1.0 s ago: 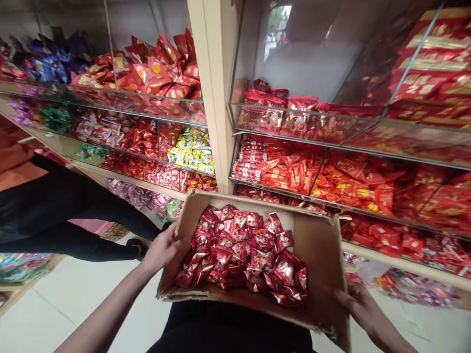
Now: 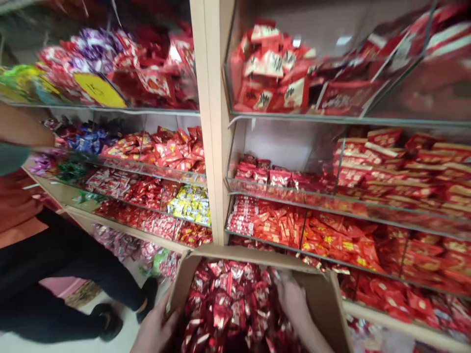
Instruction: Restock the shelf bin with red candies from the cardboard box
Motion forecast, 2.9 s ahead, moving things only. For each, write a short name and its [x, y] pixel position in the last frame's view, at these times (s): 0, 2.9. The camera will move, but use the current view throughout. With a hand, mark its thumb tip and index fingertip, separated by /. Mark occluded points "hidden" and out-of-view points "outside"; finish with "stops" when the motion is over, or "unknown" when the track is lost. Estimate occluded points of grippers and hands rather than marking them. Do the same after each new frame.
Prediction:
open cardboard box: [254, 309] [263, 274]
left hand: [179, 305]/[177, 278] [256, 281]/[255, 269]
right hand: [278, 279]/[275, 275] [293, 277]/[289, 269]

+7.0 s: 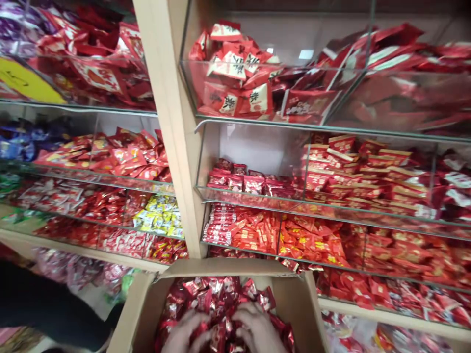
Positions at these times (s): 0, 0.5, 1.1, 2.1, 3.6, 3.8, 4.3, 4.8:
handful of red candies: hidden outside [227, 338] [233, 309] hidden hidden [192, 209] [221, 175]
right hand: [241, 332]/[230, 320] [260, 305]/[260, 299] [249, 305]/[253, 299] [241, 303]/[241, 311] unknown

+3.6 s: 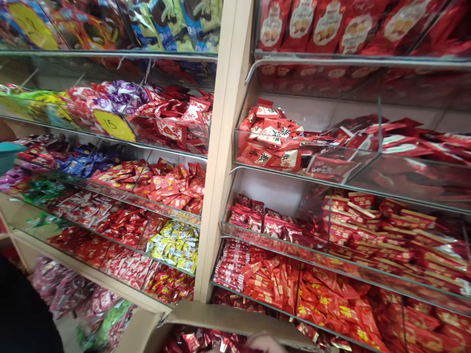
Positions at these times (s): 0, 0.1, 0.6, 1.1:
handful of red candies: hidden hidden [228, 245] [248, 211]

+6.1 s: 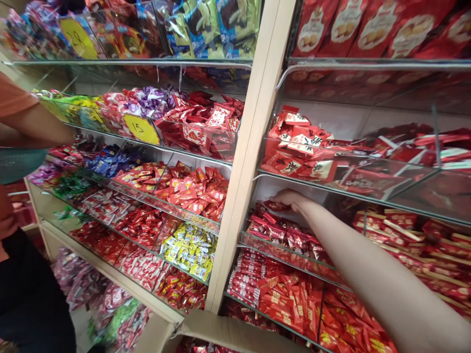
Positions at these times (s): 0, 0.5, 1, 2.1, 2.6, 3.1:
handful of red candies: hidden hidden hidden [282, 335] [288, 210] hidden
right hand: [269, 199]/[270, 203] [276, 209]/[278, 207] [254, 233]/[254, 234] [294, 350]/outside [314, 212]/[310, 213] [287, 219]/[282, 212]

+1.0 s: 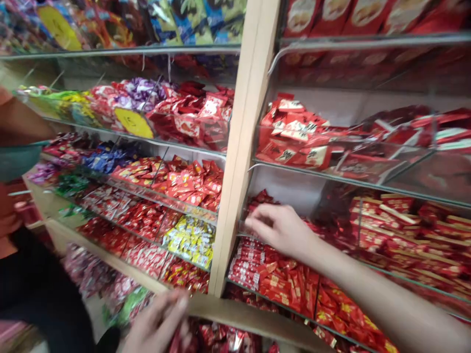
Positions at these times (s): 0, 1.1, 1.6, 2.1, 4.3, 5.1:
handful of red candies: hidden [276, 310] [285, 198] hidden hidden hidden
right hand: [251, 220]/[251, 221] [287, 322]/[288, 325] [312, 198]/[307, 200] [285, 207]/[281, 200] unknown

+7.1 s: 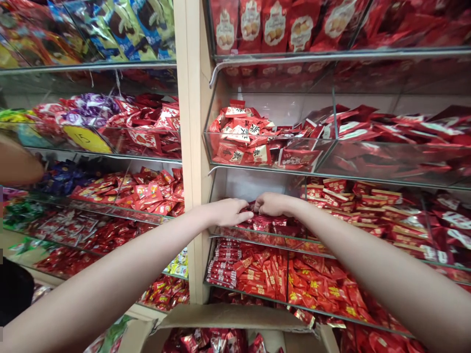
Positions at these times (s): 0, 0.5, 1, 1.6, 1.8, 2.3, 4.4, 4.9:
handful of red candies: [252, 208] [255, 209] [255, 208] [252, 209] [251, 209] [248, 209] [236, 212] [236, 212]
left hand: [255, 216]/[250, 213] [261, 227]/[258, 220] [253, 214]/[256, 216] [238, 215]/[245, 217] [236, 214]/[238, 219] [239, 213]/[237, 215] unknown
right hand: [262, 213]/[255, 215] [266, 215]/[263, 218] [270, 216]/[263, 221] [272, 219]/[267, 224] [271, 218]/[265, 224] [265, 218]/[257, 223] [243, 209]/[248, 211] unknown

